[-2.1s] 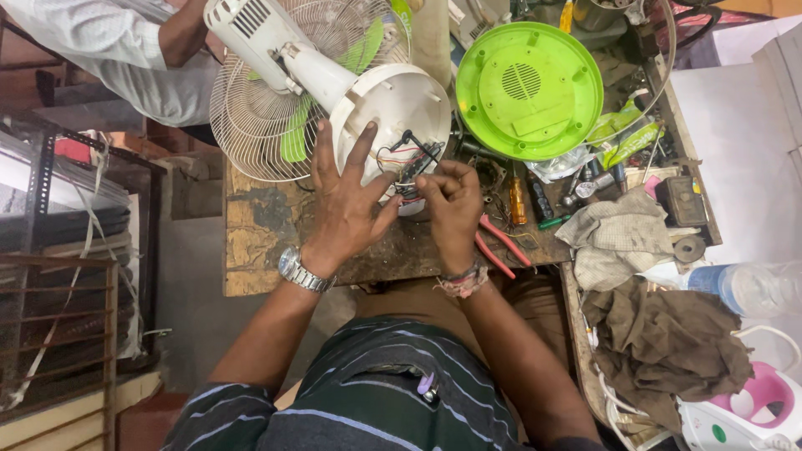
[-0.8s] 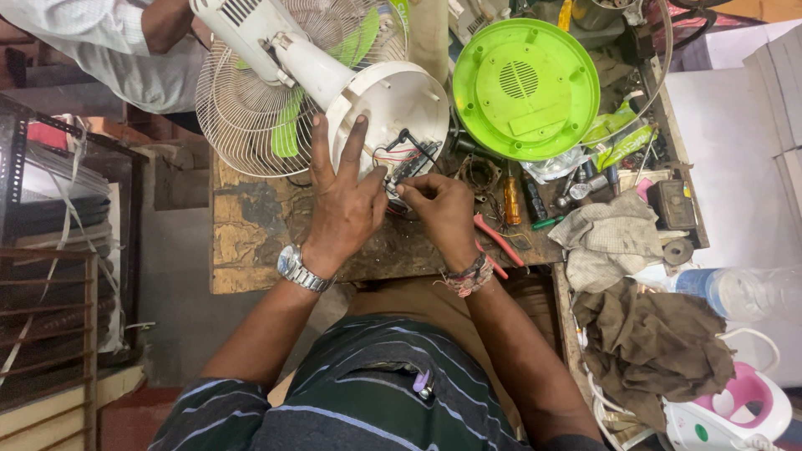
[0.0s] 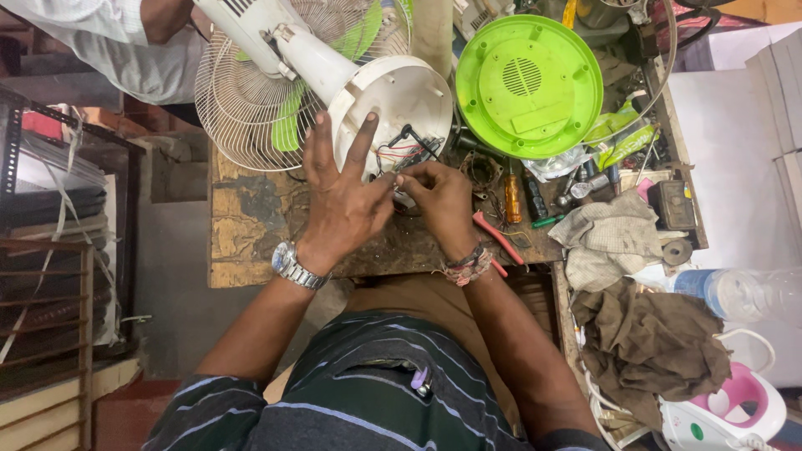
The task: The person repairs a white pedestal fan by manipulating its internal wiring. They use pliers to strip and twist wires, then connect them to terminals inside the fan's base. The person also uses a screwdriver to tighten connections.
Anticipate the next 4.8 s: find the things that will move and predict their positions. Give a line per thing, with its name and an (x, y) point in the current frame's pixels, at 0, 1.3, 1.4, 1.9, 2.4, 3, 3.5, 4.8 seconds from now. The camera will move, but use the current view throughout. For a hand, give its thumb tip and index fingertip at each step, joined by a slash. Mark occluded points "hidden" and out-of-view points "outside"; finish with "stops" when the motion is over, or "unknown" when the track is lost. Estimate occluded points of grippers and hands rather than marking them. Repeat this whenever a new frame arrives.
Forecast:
black electrical wire: (427, 149) (416, 135) (416, 134) (415, 133) (414, 132) (431, 146) stops
left hand: (388, 192)/(389, 182) (384, 185)/(382, 197) (381, 185)/(381, 200) (384, 186)/(380, 198) (390, 188)/(389, 192) (394, 191)/(400, 189) (394, 187)/(397, 183) (392, 193)/(389, 191)
right hand: (401, 178)/(408, 176) (408, 165)/(399, 157) (406, 166)/(397, 158) (410, 168)/(403, 167) (411, 167)/(402, 160) (422, 175)/(430, 195) (416, 185)/(417, 181) (415, 192)/(414, 178)

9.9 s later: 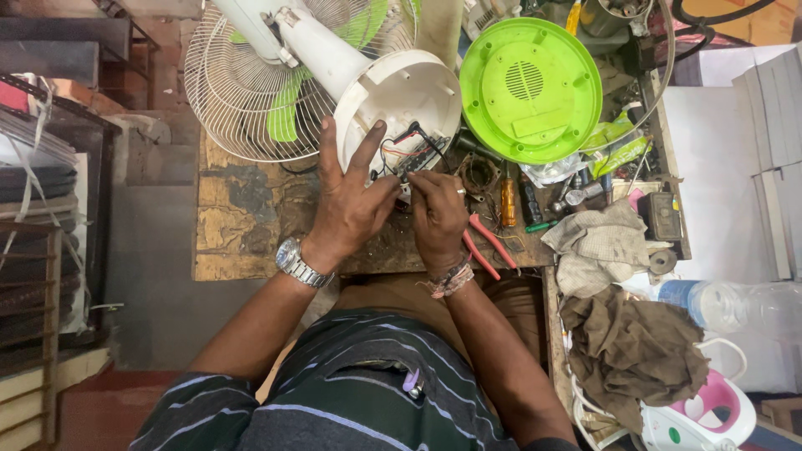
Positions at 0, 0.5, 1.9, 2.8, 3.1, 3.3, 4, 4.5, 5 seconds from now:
black electrical wire: (434, 145) (436, 146) (413, 126) (436, 144) (426, 134) (422, 129) (433, 143) (423, 132) (419, 125)
left hand: (395, 189)/(390, 187) (396, 188)/(391, 184) (393, 182)/(399, 177) (393, 167)/(388, 171) (396, 171)/(396, 165) (396, 174)/(396, 171) (389, 184)/(392, 184) (386, 185)/(386, 188) (385, 188)/(384, 190)
right hand: (414, 185)/(413, 174) (414, 182)/(413, 172) (406, 162)/(409, 165) (409, 176)/(409, 169) (410, 168)/(413, 158) (413, 168)/(407, 144) (427, 180)/(426, 176) (417, 164)/(415, 160) (412, 158)/(418, 155)

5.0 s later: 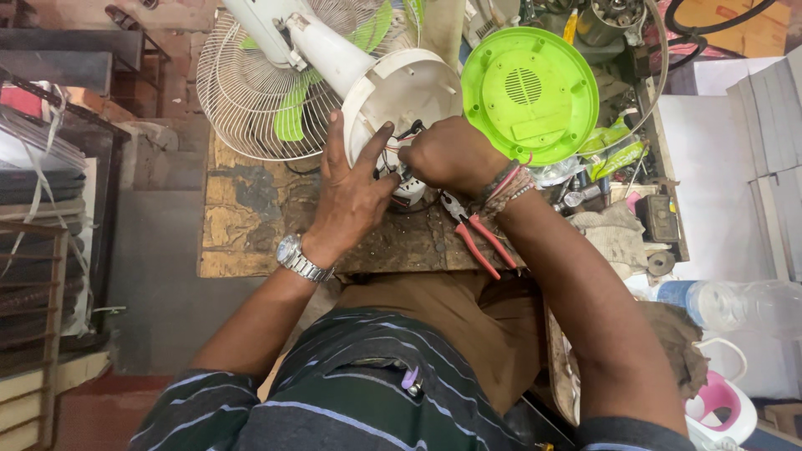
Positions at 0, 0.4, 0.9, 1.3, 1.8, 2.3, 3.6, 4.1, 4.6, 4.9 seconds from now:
black electrical wire: (421, 128) (424, 129) (416, 125) (423, 129) (407, 125) (399, 124) (410, 130) (438, 151) (419, 146) (425, 153)
left hand: (387, 189)/(387, 190) (388, 186)/(386, 190) (387, 187)/(385, 188) (385, 184)/(381, 188) (381, 186)/(378, 185) (369, 188)/(374, 184) (376, 185)/(374, 185) (375, 189)/(377, 188) (369, 192)/(373, 180) (369, 190)/(373, 180)
right hand: (414, 160)/(419, 157) (421, 158)/(418, 153) (416, 160)/(419, 159) (417, 155)/(417, 147) (417, 158)/(405, 149) (402, 165)/(393, 163) (398, 154)/(397, 159) (462, 179)/(466, 177) (468, 186)/(462, 160) (464, 179)/(458, 169)

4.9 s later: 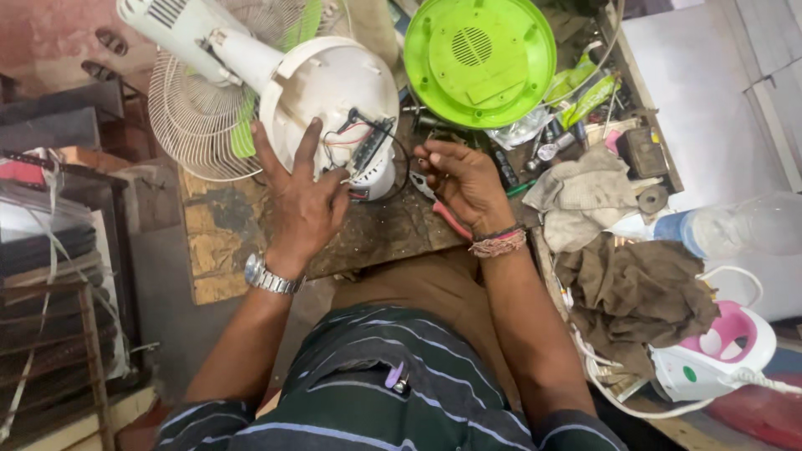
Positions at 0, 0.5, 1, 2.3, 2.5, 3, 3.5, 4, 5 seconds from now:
black electrical wire: (392, 138) (378, 123) (357, 112) (377, 116) (379, 116) (385, 122) (394, 130) stops
left hand: (341, 188)/(342, 177) (350, 187)/(350, 176) (346, 186)/(347, 178) (343, 180)/(342, 181) (348, 177)/(342, 187) (341, 178)/(344, 179) (315, 174)/(329, 167) (354, 202)/(364, 183) (337, 193)/(337, 184)
right hand: (437, 156)/(430, 147) (379, 153)/(370, 135) (374, 147)/(366, 140) (384, 145)/(374, 132) (385, 144)/(374, 129) (386, 155)/(386, 142) (365, 204)/(367, 192) (381, 200)/(387, 193) (381, 173)/(380, 166)

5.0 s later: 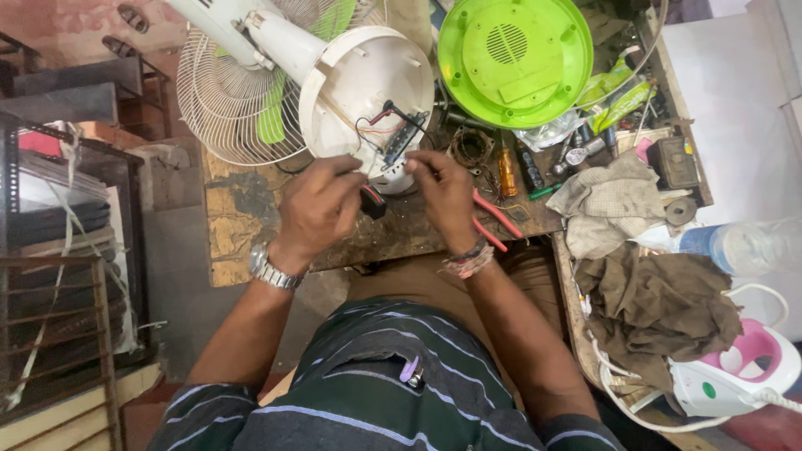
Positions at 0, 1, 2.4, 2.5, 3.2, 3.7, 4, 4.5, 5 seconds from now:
left hand: (360, 184)/(362, 175) (383, 161)/(384, 150) (385, 162)/(388, 140) (385, 161)/(388, 141) (385, 160)/(388, 138) (385, 160)/(391, 135) (386, 158)/(392, 134) (393, 164)/(397, 122) (393, 160)/(393, 112)
right hand: (403, 167)/(403, 159) (423, 136)/(426, 131) (413, 160)/(408, 151) (414, 159)/(409, 150) (414, 158)/(406, 147) (416, 157)/(406, 145) (417, 154)/(407, 141) stops

